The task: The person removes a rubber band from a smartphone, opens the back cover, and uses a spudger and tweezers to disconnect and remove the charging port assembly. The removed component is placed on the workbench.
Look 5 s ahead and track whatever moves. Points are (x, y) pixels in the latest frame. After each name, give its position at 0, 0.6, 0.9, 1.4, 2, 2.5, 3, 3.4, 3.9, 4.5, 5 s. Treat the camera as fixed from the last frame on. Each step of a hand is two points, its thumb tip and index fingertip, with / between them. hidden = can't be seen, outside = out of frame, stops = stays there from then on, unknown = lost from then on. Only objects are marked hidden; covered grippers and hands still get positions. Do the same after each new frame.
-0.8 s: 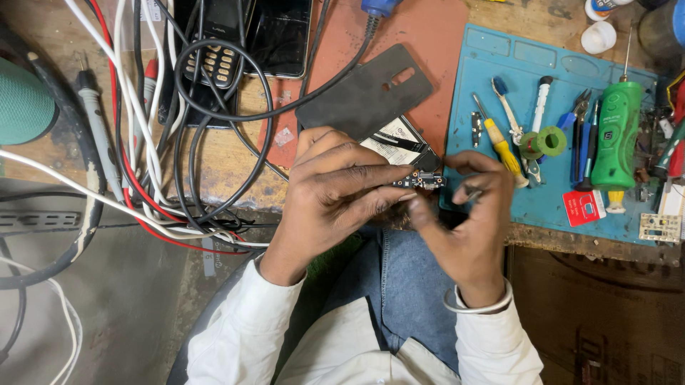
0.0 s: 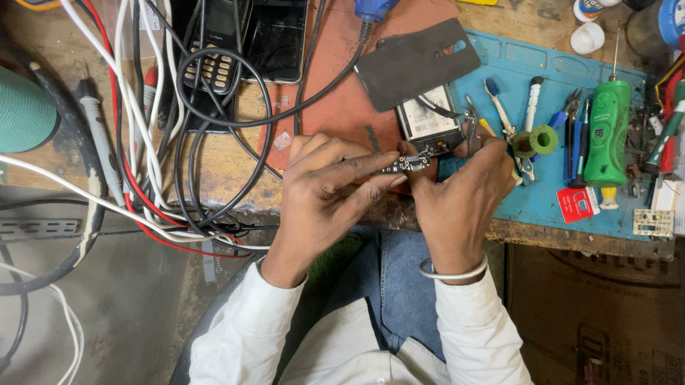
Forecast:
small charging port circuit board: (408, 164) (377, 159) (372, 161) (364, 160) (350, 152) (357, 153) (365, 146) (365, 142) (383, 154) (361, 138) (377, 150)
curved metal tweezers: (472, 133) (500, 145) (469, 170) (470, 208) (491, 189) (490, 189) (475, 195) (475, 195) (466, 198) (463, 199) (448, 177)
left hand: (392, 184)/(391, 154) (367, 176)/(357, 164) (364, 177)/(355, 162) (355, 174)/(345, 169) (346, 174)/(339, 165) (351, 174)/(348, 160) (354, 169)/(348, 154) (352, 167)/(342, 153) (369, 176)/(363, 164) (353, 164)/(343, 156) (368, 176)/(365, 163)
right hand: (416, 151)/(466, 140) (473, 174)/(508, 141) (465, 181)/(470, 145) (449, 187)/(468, 166) (465, 185)/(481, 166) (450, 169)/(480, 160) (439, 179)/(465, 176) (440, 179)/(468, 172) (432, 183)/(459, 176) (431, 185)/(458, 175) (414, 171)/(429, 162)

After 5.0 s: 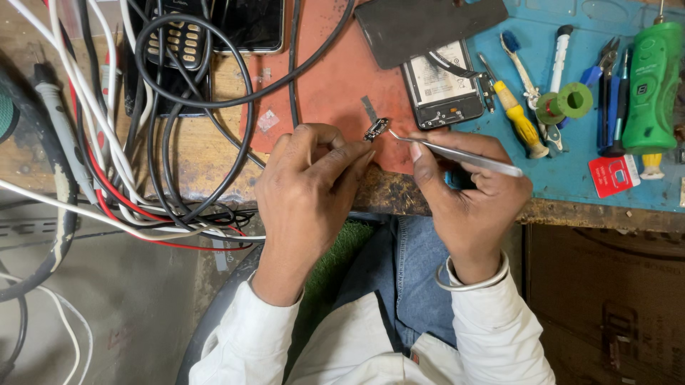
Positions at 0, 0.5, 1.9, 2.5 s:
curved metal tweezers: (458, 155) (446, 155) (445, 162) (443, 166)
right hand: (420, 150)/(436, 140) (410, 150)/(422, 137) (408, 153)/(423, 140) (408, 154)/(422, 146)

